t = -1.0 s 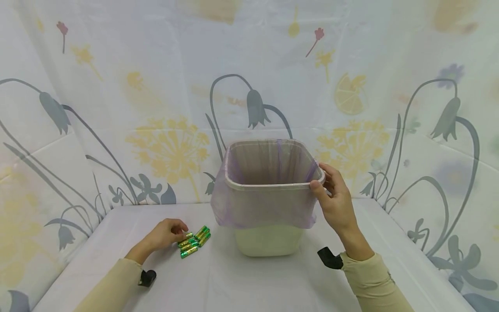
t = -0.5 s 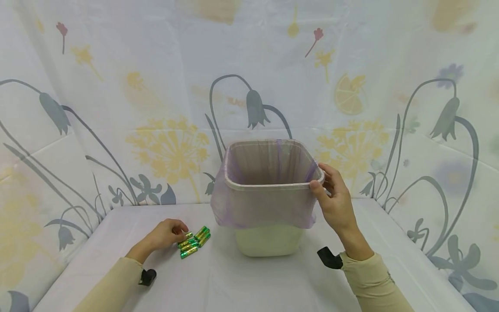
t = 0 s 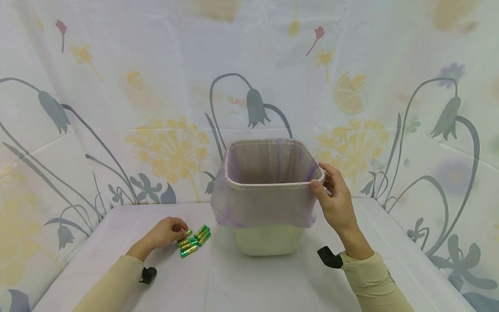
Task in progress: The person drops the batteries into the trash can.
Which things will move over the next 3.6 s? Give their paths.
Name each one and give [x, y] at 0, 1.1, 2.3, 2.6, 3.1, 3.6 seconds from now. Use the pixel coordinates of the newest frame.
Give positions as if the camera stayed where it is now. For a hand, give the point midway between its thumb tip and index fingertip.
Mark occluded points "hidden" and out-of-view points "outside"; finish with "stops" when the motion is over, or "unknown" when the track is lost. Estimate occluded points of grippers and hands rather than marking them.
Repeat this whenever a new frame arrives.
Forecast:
green and gold AA battery: [186, 235] [187, 233] [183, 210] [193, 178] [226, 143] [258, 159]
left hand: [190, 233] [193, 232] [192, 207] [200, 177] [233, 143] [265, 158]

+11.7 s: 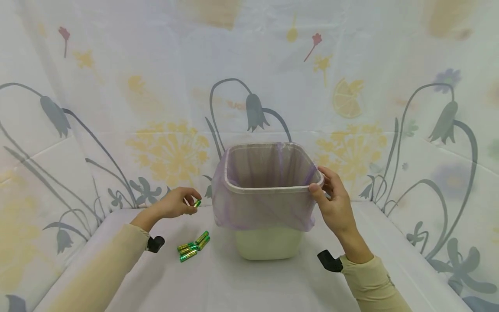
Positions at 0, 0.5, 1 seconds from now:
green and gold AA battery: [196, 205] [205, 167] [233, 175]
left hand: [202, 205] [211, 169] [241, 160]

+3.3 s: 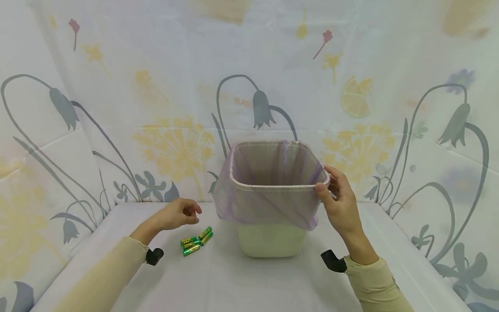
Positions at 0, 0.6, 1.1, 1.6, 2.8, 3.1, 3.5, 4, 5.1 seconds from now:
green and gold AA battery: [189, 241] [189, 241] [191, 239] [191, 239] [190, 235] [190, 235] [190, 235] [191, 233] [203, 169]
left hand: [202, 217] [196, 233] [194, 237] [192, 236] [196, 235] [197, 235] [197, 234] [196, 233] [210, 168]

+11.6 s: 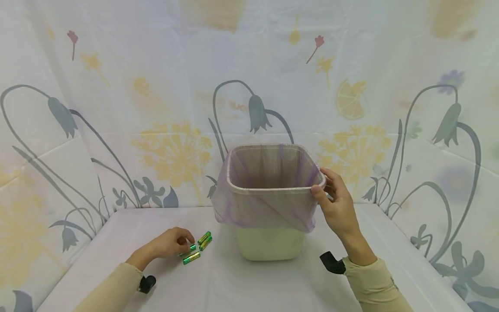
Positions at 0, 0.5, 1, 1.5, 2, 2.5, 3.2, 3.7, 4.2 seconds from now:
green and gold AA battery: [190, 249] [189, 250] [189, 250] [189, 248] [193, 214] [204, 178] [237, 150] [267, 161] [271, 174]
left hand: [195, 247] [194, 249] [195, 250] [194, 246] [199, 215] [210, 178] [241, 153] [270, 163] [275, 175]

